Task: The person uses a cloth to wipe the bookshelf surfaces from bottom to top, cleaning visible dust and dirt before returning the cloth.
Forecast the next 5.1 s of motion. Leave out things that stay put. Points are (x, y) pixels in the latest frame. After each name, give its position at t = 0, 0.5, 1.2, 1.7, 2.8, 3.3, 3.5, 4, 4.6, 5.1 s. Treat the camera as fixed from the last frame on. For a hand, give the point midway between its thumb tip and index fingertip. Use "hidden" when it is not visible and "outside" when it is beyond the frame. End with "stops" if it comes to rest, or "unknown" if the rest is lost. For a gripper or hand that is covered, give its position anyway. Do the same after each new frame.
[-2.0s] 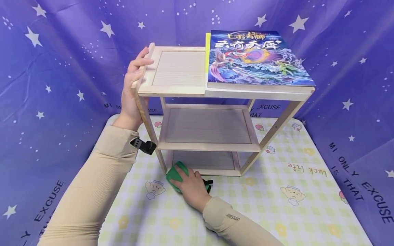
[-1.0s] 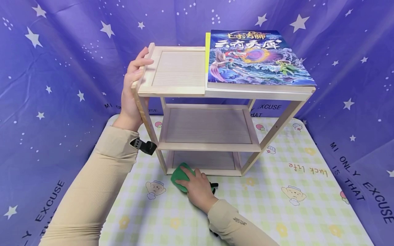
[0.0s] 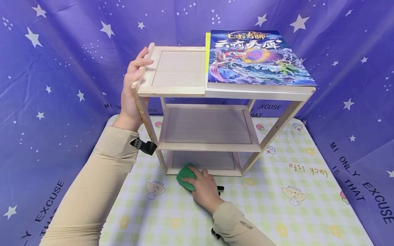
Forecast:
green cleaning cloth: (187, 176) (191, 176) (198, 176) (203, 175) (217, 177) (224, 177) (226, 177) (232, 177) (233, 179) (237, 178)
right hand: (194, 185) (197, 184) (203, 183) (204, 183) (223, 183) (230, 183) (231, 182) (238, 183) (240, 183) (243, 181)

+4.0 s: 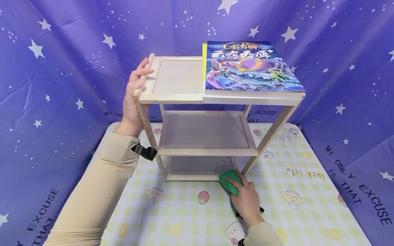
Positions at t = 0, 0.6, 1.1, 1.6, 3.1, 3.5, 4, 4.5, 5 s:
green cleaning cloth: (230, 182) (232, 183) (236, 182) (238, 180) (244, 170) (243, 160) (239, 151) (235, 144) (232, 137)
right hand: (236, 187) (238, 187) (242, 185) (245, 185) (249, 175) (247, 166) (246, 157) (242, 148) (240, 139)

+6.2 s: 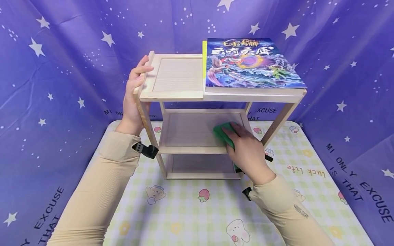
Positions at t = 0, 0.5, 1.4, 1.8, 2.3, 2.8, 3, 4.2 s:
green cleaning cloth: (226, 135) (227, 130) (226, 120) (226, 117) (225, 118) (221, 118) (216, 118) (199, 118)
right hand: (232, 136) (234, 129) (234, 120) (233, 117) (231, 117) (227, 118) (221, 118) (203, 119)

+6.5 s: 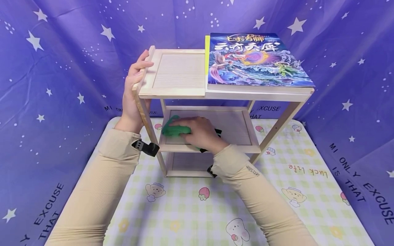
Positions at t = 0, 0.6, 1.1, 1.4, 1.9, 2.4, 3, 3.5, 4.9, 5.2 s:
green cleaning cloth: (175, 128) (173, 134) (173, 140) (172, 143) (172, 145) (173, 145) (179, 147) (188, 148) (219, 149) (225, 148)
right hand: (179, 131) (177, 136) (179, 143) (180, 148) (180, 157) (178, 160) (185, 161) (196, 162) (229, 159) (235, 159)

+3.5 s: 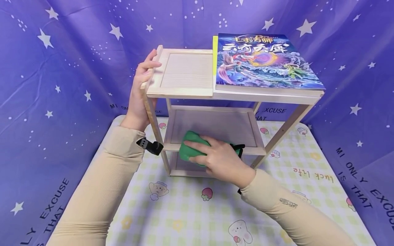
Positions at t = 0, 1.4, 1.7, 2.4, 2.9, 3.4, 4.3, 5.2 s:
green cleaning cloth: (193, 148) (224, 150) (230, 149) (234, 143) (235, 140) (235, 140) (219, 140) (207, 140)
right hand: (201, 162) (234, 160) (240, 160) (240, 148) (239, 143) (238, 143) (220, 145) (207, 144)

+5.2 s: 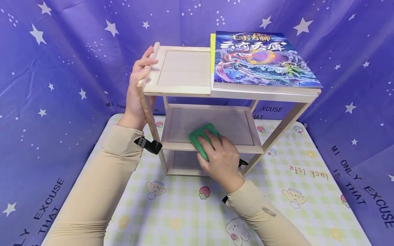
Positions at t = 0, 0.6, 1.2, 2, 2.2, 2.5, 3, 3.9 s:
green cleaning cloth: (204, 139) (197, 138) (189, 139) (180, 139) (179, 139) (179, 139) (181, 142) (199, 144)
right hand: (204, 143) (197, 143) (187, 145) (176, 146) (174, 148) (175, 149) (179, 153) (200, 154)

